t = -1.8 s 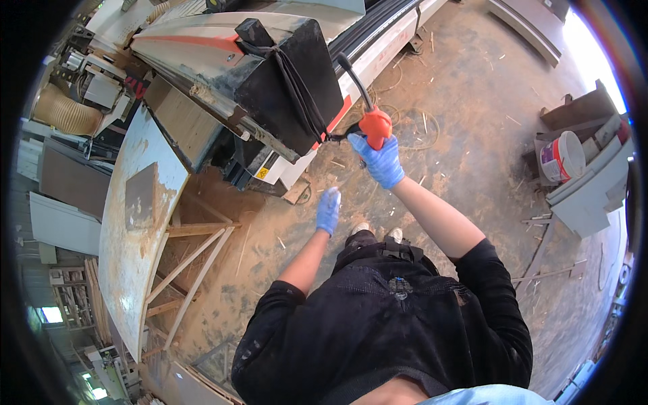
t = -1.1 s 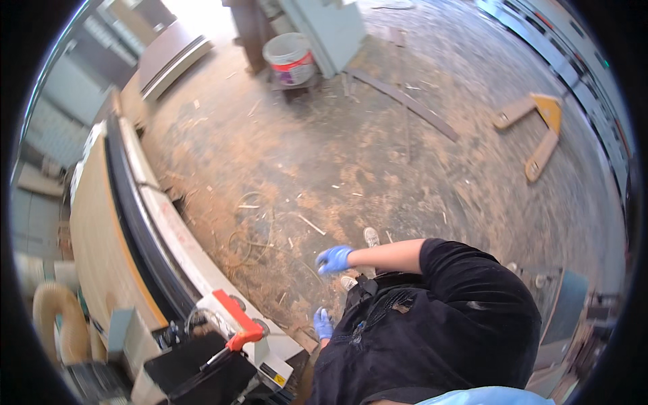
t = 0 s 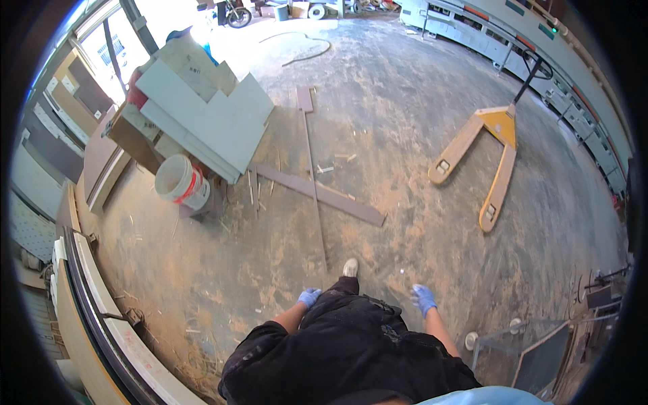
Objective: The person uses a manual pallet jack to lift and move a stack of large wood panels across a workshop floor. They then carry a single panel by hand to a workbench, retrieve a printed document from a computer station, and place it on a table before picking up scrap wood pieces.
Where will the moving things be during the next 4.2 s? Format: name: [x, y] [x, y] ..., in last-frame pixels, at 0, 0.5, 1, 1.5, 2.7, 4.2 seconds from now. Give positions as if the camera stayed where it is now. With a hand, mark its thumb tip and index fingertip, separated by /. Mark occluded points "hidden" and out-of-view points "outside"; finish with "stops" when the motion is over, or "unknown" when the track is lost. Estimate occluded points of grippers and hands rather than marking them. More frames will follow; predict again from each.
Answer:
yellow manual pallet jack: [495, 130] [495, 130] [495, 130] [495, 130] [495, 130] [524, 52]
left hand: [321, 290]/[317, 289] [362, 166]/[359, 170] [374, 155]/[370, 161] [386, 74]/[382, 78] [417, 34]/[416, 35] [526, 74]/[527, 77]
right hand: [414, 286]/[413, 285] [443, 247]/[441, 249] [457, 133]/[456, 135] [458, 121]/[459, 122] [504, 57]/[504, 60] [527, 48]/[528, 49]

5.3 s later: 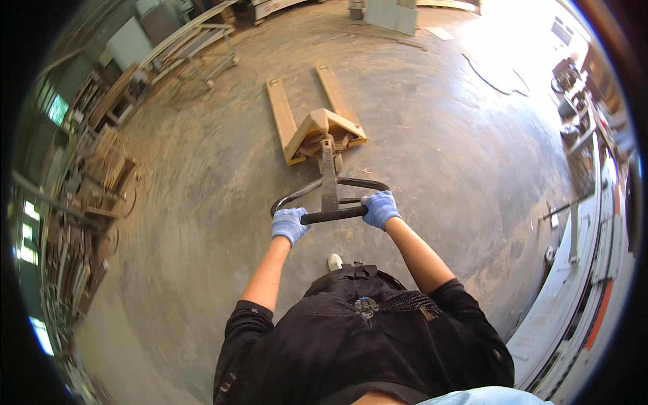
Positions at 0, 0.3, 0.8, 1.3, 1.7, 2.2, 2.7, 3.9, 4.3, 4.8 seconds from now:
yellow manual pallet jack: [324, 132] [328, 166] [331, 255] [326, 280] [339, 307] [349, 308] [300, 291] [169, 225] [156, 191] [169, 155]
left hand: [308, 223]/[304, 218] [325, 273]/[319, 270] [262, 279]/[252, 282] [239, 198]/[234, 201] [223, 294]/[218, 292] [235, 355]/[226, 351] [269, 351]/[238, 362] [118, 201]/[119, 204] [121, 159]/[122, 164] [146, 118]/[145, 121]
right hand: [366, 211]/[367, 209] [382, 264]/[387, 258] [351, 313]/[353, 304] [377, 200]/[381, 188] [369, 281]/[365, 274] [365, 295]/[359, 287] [260, 179]/[272, 177] [168, 134]/[169, 131] [167, 117]/[169, 114] [187, 101]/[188, 98]

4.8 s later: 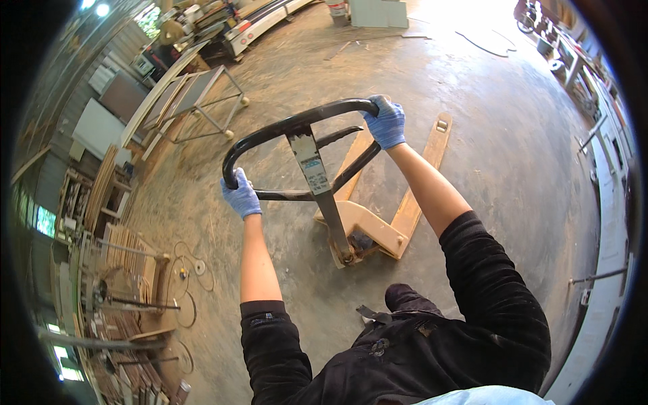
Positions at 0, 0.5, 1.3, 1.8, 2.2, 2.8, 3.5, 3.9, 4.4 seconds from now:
yellow manual pallet jack: [354, 218] [344, 157] [355, 88] [380, 62] [393, 47] [416, 31] [447, 23] [459, 20] [470, 16]
left hand: [239, 169]/[238, 175] [258, 106]/[256, 111] [321, 46]/[320, 50] [344, 28]/[342, 31] [367, 17]/[365, 20] [406, 8]/[404, 10] [437, 2]/[435, 4] [452, 2]/[450, 3] outside
right hand: [362, 110]/[368, 104] [352, 93]/[359, 88] [401, 46]/[407, 47] [408, 31]/[413, 33] [426, 22]/[430, 23] [452, 16]/[456, 17] [477, 13]/[479, 15] [490, 14]/[492, 17] [494, 10]/[496, 13]

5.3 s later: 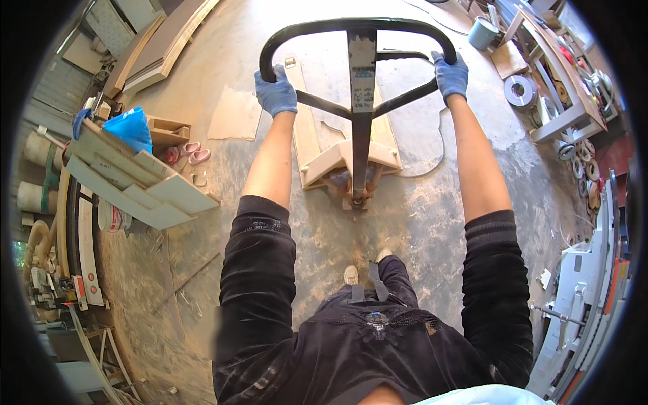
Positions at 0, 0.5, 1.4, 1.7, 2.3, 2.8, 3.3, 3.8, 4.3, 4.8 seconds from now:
yellow manual pallet jack: [352, 152] [338, 48] outside outside outside outside outside outside outside outside
left hand: [277, 68]/[271, 75] [273, 7]/[270, 12] outside outside outside outside outside outside outside outside
right hand: [429, 54]/[436, 61] outside outside outside outside outside outside outside outside outside

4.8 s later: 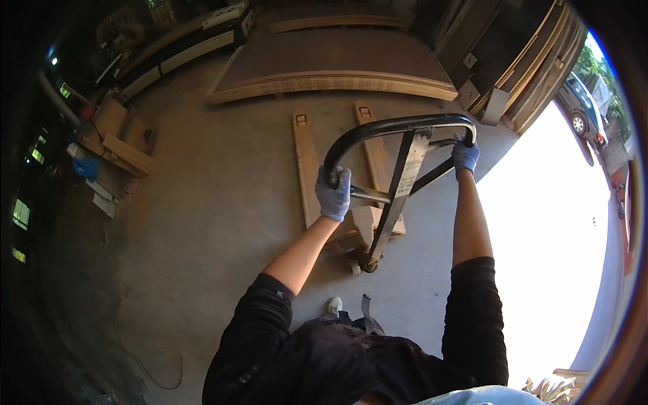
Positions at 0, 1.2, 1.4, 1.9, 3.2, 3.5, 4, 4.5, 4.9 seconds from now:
yellow manual pallet jack: [367, 215] [316, 100] [315, 86] [319, 66] [311, 37] [309, 41] [305, 43] [304, 39] [298, 33]
stack of large brown wood panels: [332, 63] [332, 63] [332, 63] [332, 63] [332, 63] [332, 63] [332, 63] [332, 63] [299, 17]
left hand: [347, 168]/[339, 170] [271, 58]/[270, 64] [281, 47]/[280, 54] [290, 33]/[289, 40] [297, 26]/[295, 28] [298, 24]/[295, 27] [309, 5]/[307, 0] [301, 5]/[297, 1] [291, 44]/[285, 42]
right hand: [455, 133]/[457, 137] [351, 44]/[356, 47] [355, 38]/[360, 42] [354, 29]/[357, 31] [331, 14]/[337, 8] [333, 17]/[338, 9] [336, 16]/[339, 8] [323, 6]/[334, 2] [325, 44]/[328, 33]

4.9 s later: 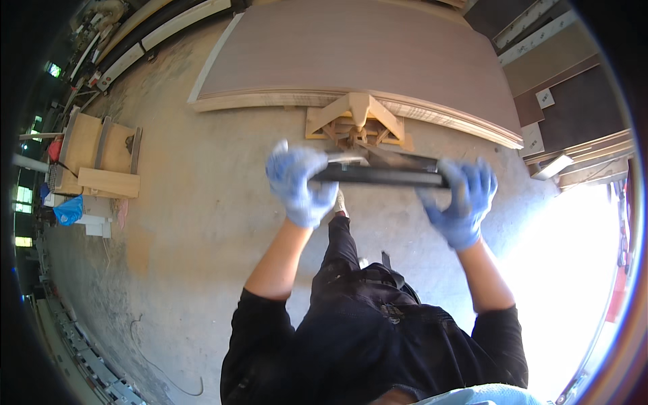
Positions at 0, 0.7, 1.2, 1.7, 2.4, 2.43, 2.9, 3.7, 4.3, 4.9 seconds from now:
yellow manual pallet jack: [358, 127] [354, 142] [352, 158] [358, 149] [362, 143] [362, 145] [359, 136] [360, 140] [358, 136] [357, 136]
stack of large brown wood panels: [362, 59] [343, 65] [353, 82] [368, 74] [371, 73] [370, 76] [364, 66] [372, 70] [370, 68] [358, 68]
left hand: [337, 167]/[321, 162] [327, 316]/[328, 310] [334, 307]/[325, 296] [339, 309]/[332, 303] [340, 312]/[336, 305] [339, 310]/[335, 303] [339, 316]/[338, 308] [347, 313]/[341, 307] [342, 312]/[338, 307] [347, 318]/[344, 310]
right hand: [424, 187]/[443, 161] [370, 316]/[374, 314] [383, 299]/[388, 299] [382, 308]/[387, 304] [383, 313]/[389, 307] [385, 311]/[391, 304] [371, 316]/[372, 310] [376, 313]/[379, 307] [369, 313]/[370, 308] [371, 317]/[377, 310]

